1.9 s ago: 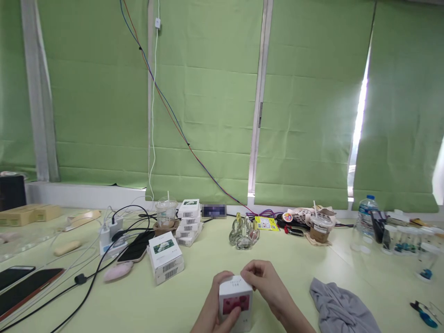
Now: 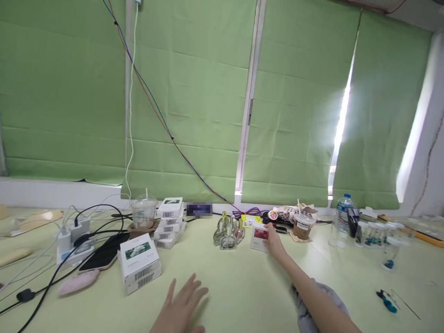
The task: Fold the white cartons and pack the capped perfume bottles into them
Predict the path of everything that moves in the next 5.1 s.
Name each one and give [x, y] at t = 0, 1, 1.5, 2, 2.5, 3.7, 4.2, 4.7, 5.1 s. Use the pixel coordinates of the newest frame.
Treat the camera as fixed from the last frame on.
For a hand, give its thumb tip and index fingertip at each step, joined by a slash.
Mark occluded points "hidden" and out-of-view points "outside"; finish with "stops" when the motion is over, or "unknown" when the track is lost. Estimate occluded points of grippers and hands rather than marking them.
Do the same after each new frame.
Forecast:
white carton with dark green picture: [139, 257] [138, 256] [152, 260] [150, 264] [150, 262] [194, 290] [204, 295] stops
white carton with light green picture: [144, 279] [149, 277] [159, 284] [156, 289] [154, 290] [151, 273] stops
left hand: [195, 323]/[208, 293] [133, 278]/[143, 267] [142, 285]/[153, 277] [139, 288]/[151, 281] [143, 287]/[150, 279] [180, 277]/[184, 274] [199, 287]/[201, 280] [198, 288]/[200, 271] [198, 290]/[200, 274]

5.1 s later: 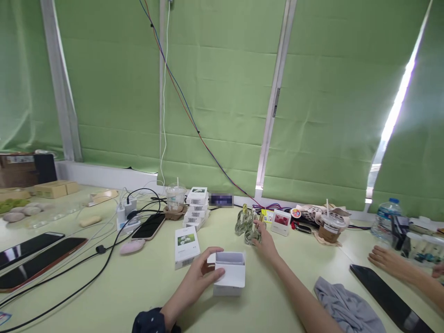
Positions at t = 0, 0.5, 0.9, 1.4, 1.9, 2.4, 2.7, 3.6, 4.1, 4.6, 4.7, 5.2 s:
round glass perfume bottle with silver cap: [253, 235] [242, 230] [232, 247] [229, 254] [226, 262] [228, 265] [228, 265] hidden hidden hidden hidden hidden
left hand: [223, 268]/[224, 254] [224, 268]/[224, 254] [223, 265]/[223, 251] [227, 290]/[219, 239] [230, 274]/[214, 237] [229, 276]/[213, 237] [230, 276]/[213, 237] [224, 275]/[221, 265] [226, 274]/[223, 254] stops
right hand: [255, 241]/[253, 223] [246, 233]/[259, 216] [237, 251]/[241, 229] [234, 262]/[234, 237] [231, 270]/[226, 247] [232, 269]/[226, 265] [233, 268]/[229, 265] [244, 262]/[243, 251] [236, 247]/[233, 254] [232, 250]/[232, 259] stops

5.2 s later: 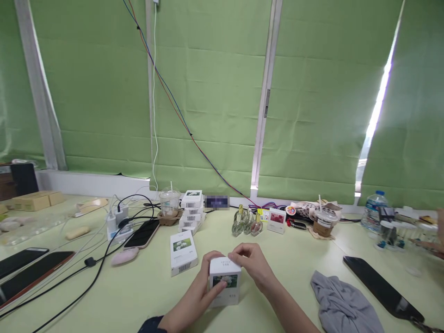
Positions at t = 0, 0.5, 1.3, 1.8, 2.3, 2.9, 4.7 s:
white carton with dark green picture: [224, 282] [224, 282] [224, 282] [225, 281] [225, 281] [226, 280] [241, 293]
left hand: [222, 279]/[221, 257] [223, 279]/[223, 259] [223, 280]/[224, 259] [222, 272]/[221, 259] [217, 261]/[212, 263] [218, 263]/[218, 260] unknown
right hand: [227, 255]/[231, 260] [229, 254]/[230, 260] [231, 256]/[232, 261] [230, 255]/[233, 261] [230, 255]/[232, 261] [232, 258]/[233, 261] [249, 274]/[249, 275]

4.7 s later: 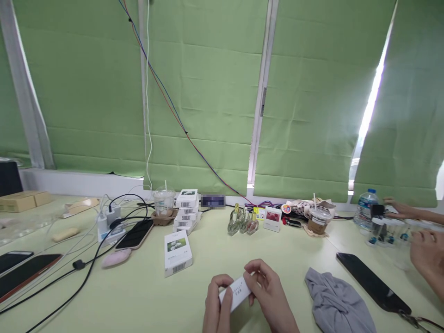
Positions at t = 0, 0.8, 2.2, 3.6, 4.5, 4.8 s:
white carton with dark green picture: [236, 293] [265, 239] [271, 223] stops
white carton with light green picture: [178, 252] [176, 246] [220, 283] stops
round greenish perfume bottle with silver cap: [233, 227] [233, 227] [233, 227] [232, 227] [229, 233] [232, 236]
right hand: [244, 274]/[244, 275] [270, 239]/[266, 231] [223, 256]/[226, 260] [240, 233]/[235, 209] [234, 238]/[228, 218] [236, 241]/[232, 223]

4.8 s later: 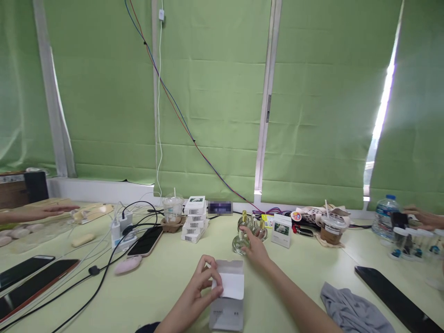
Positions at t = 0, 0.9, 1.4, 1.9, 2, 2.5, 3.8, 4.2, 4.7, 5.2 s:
white carton with light green picture: [228, 296] [227, 302] [228, 302] [228, 306] [228, 307] [227, 307] [227, 306] stops
round greenish perfume bottle with silver cap: [241, 244] [226, 257] [232, 266] [230, 279] [229, 280] [227, 287] hidden hidden hidden hidden
left hand: [222, 282]/[221, 291] [227, 295]/[227, 264] [225, 300]/[224, 264] [235, 297]/[216, 252] [235, 299]/[216, 252] [234, 298]/[215, 250] [226, 294]/[225, 287] [227, 284]/[226, 287] [227, 283]/[228, 283] [226, 284]/[228, 276]
right hand: [245, 249]/[240, 230] [232, 267]/[239, 235] [241, 276]/[238, 243] [242, 293]/[233, 256] [243, 294]/[233, 261] [238, 293]/[224, 281] [244, 301]/[235, 281] [240, 276]/[233, 281] [238, 275]/[233, 284] [237, 275]/[232, 277]

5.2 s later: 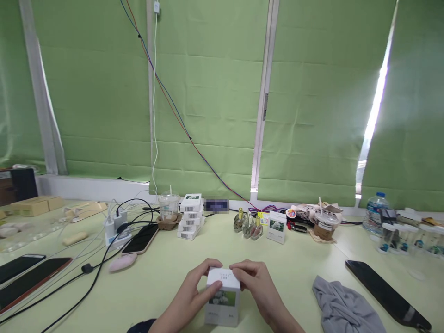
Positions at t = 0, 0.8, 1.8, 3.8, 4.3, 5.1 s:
white carton with light green picture: [223, 297] [226, 293] [276, 233] stops
white carton with white flower picture: [191, 202] [191, 202] [191, 202] [180, 208] [160, 247] [197, 264]
white carton with orange flower picture: [191, 216] [191, 216] [191, 216] [177, 228] [176, 238] [168, 249]
white carton with barcode: [189, 223] [189, 223] [189, 223] [175, 233] [180, 233] [169, 226]
left hand: [221, 279]/[223, 271] [219, 288]/[226, 261] [213, 289]/[220, 268] [165, 214]/[173, 219] [156, 262]/[158, 247] [190, 269]/[184, 247]
right hand: [231, 271]/[227, 273] [238, 302]/[233, 280] [284, 233]/[281, 223] [189, 210]/[180, 224] unknown

